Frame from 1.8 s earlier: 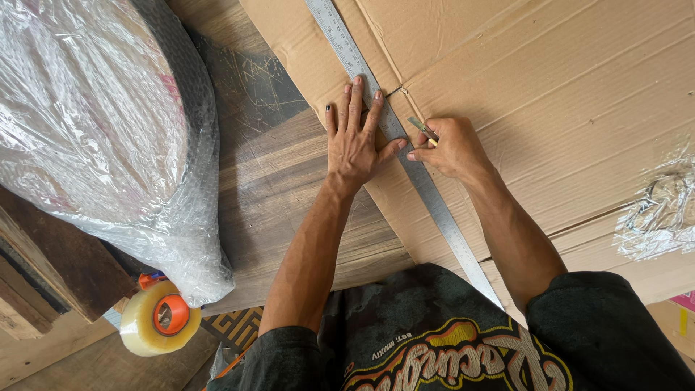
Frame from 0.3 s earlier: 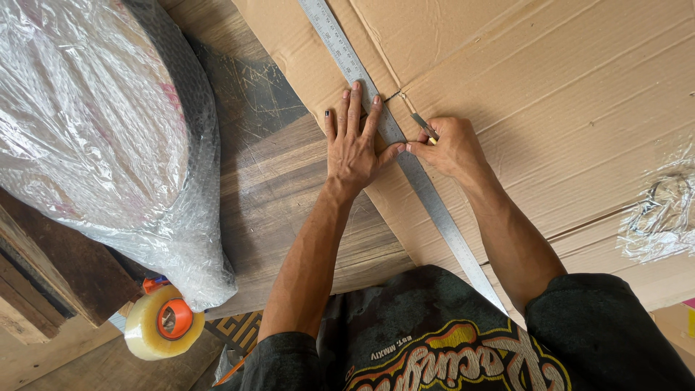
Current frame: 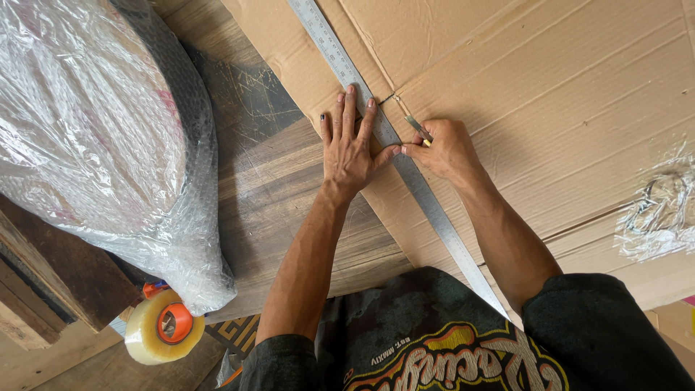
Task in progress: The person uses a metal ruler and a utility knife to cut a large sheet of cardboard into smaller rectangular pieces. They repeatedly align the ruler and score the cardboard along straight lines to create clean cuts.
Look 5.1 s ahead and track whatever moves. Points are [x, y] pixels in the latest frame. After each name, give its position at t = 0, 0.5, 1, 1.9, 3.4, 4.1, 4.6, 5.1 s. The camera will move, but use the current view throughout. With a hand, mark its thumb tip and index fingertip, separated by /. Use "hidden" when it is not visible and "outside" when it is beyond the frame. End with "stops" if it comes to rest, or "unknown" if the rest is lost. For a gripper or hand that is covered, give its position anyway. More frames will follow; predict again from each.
long metal ruler: [404, 163] [401, 159] [401, 158] [392, 145] [322, 20] [308, 1] [324, 16] [324, 20]
yellow utility knife: [425, 137] [424, 136] [424, 136] [425, 138] outside outside outside outside
left hand: [401, 148]/[373, 98] [402, 148]/[373, 97] [401, 148]/[373, 98] [379, 130]/[374, 103] outside outside outside outside
right hand: [404, 146]/[416, 146] [405, 146]/[415, 146] [405, 146]/[416, 147] [407, 148]/[417, 146] outside outside outside outside

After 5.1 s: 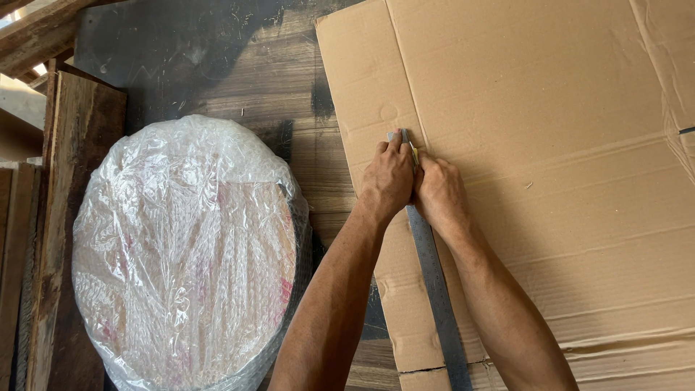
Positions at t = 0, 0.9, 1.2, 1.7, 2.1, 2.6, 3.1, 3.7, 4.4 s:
long metal ruler: [430, 264] [430, 263] [429, 266] [431, 258] [430, 255] [431, 256] [430, 257] [432, 279] [460, 377]
yellow utility knife: [418, 162] [418, 156] [418, 160] [472, 114] [469, 104] [467, 101] [466, 102] [486, 257] [480, 363]
large brown cardboard sheet: [534, 237] [534, 237] [534, 237] [534, 237] [534, 237] [534, 237] [534, 237] [534, 237] [599, 343]
left hand: [421, 171]/[411, 156] [415, 167]/[411, 157] [412, 169]/[410, 157] [408, 179]/[408, 157] [410, 190]/[408, 157] [419, 201]/[409, 154] [418, 204]/[408, 153] [402, 194]/[407, 178] [406, 346]/[391, 315]
right hand: [421, 163]/[412, 151] [420, 162]/[413, 149] [422, 166]/[414, 156] [452, 123]/[442, 116] [443, 117]/[439, 117] [441, 115]/[438, 117] [439, 117]/[438, 117] [448, 248]/[477, 234] [457, 358]/[475, 337]

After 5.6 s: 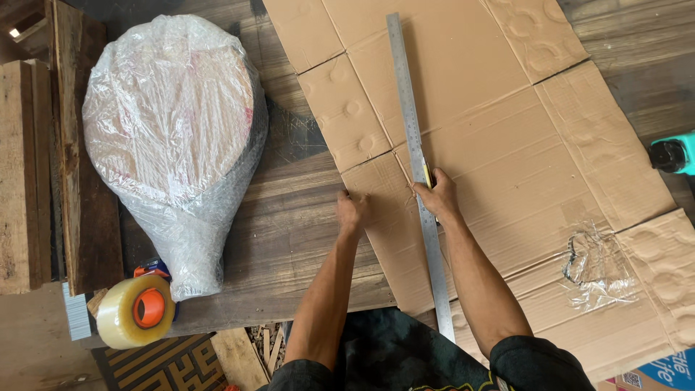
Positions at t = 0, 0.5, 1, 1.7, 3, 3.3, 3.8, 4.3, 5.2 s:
long metal ruler: [426, 201] [431, 206] [440, 245] [437, 276] [410, 291] [406, 302] [403, 320] [435, 292] [437, 317]
yellow utility knife: [430, 181] [432, 193] [436, 238] [431, 260] [404, 288] [399, 303] [398, 325] [430, 288] [430, 313]
large brown cardboard sheet: [478, 147] [478, 142] [444, 168] [450, 203] [446, 213] [445, 222] [436, 235] [443, 222] [436, 229]
left hand: [368, 195]/[350, 193] [366, 199]/[361, 204] [331, 206]/[329, 218] [352, 244]/[327, 243] [360, 268]/[339, 215] [355, 279]/[339, 223] [350, 306]/[334, 248] [364, 284]/[339, 257] [375, 278]/[349, 234]
right hand: [411, 185]/[422, 184] [420, 193]/[425, 190] [424, 236]/[442, 234] [423, 259]/[442, 255] [396, 286]/[421, 271] [391, 299]/[416, 287] [390, 324]/[413, 311] [423, 289]/[445, 278] [422, 314]/[442, 298]

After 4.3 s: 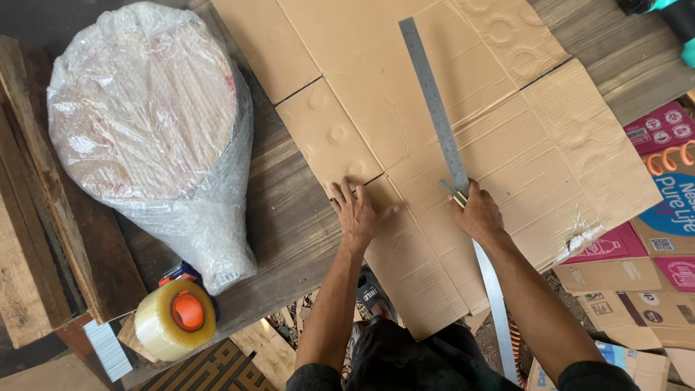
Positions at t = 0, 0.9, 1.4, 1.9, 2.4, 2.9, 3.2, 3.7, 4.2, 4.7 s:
long metal ruler: [466, 200] [475, 224] [447, 153] [446, 160] [448, 180] [439, 190] [455, 165] [450, 184] [487, 130] [518, 70]
yellow utility knife: [459, 199] [467, 224] [447, 158] [452, 172] [452, 191] [443, 199] [450, 165] [452, 192] [482, 135] [496, 73]
large brown cardboard sheet: [451, 130] [445, 140] [439, 138] [442, 148] [446, 159] [448, 167] [441, 158] [419, 128] [413, 115] [406, 96]
left hand: [397, 211]/[363, 195] [406, 200]/[366, 168] [416, 203]/[382, 171] [406, 176]/[377, 164] [419, 193]/[382, 165] [423, 231]/[393, 196] [416, 189]/[378, 161] [411, 212]/[380, 202] [418, 157]/[372, 128] [408, 87]/[357, 98]
right hand: [453, 200]/[469, 185] [460, 226]/[473, 207] [434, 157]/[448, 132] [437, 172]/[453, 145] [438, 189]/[454, 162] [431, 200]/[449, 174] [441, 166]/[455, 144] [450, 200]/[455, 179] [471, 141]/[483, 126] [486, 80]/[480, 74]

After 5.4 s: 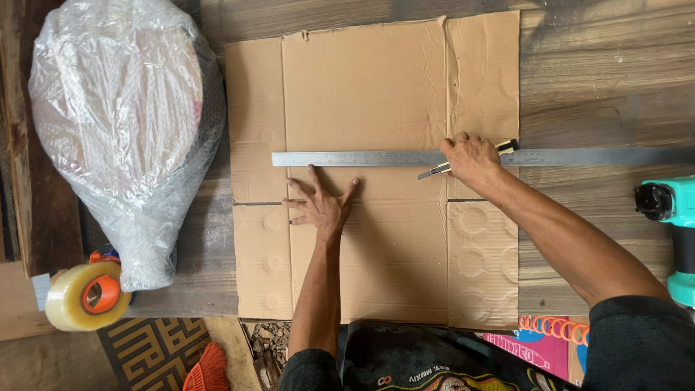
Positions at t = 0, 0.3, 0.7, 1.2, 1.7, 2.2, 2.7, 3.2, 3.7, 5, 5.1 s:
long metal ruler: [483, 157] [493, 157] [503, 149] [514, 140] stops
yellow utility knife: [469, 160] [460, 160] [470, 155] [482, 149] [479, 150] [480, 146] [480, 148] [486, 139] [485, 139] stops
left hand: [357, 180]/[308, 167] [360, 179]/[315, 163] [417, 162]/[401, 143] [413, 157]/[401, 145] [432, 154]/[417, 138] stops
right hand: [448, 169]/[452, 147] [457, 166]/[456, 147] [474, 160]/[480, 150] [482, 151]/[490, 145] [489, 152]/[490, 146] [492, 146]/[493, 144] [492, 148]/[493, 145] [491, 144]/[497, 146] [490, 145]/[498, 148] stops

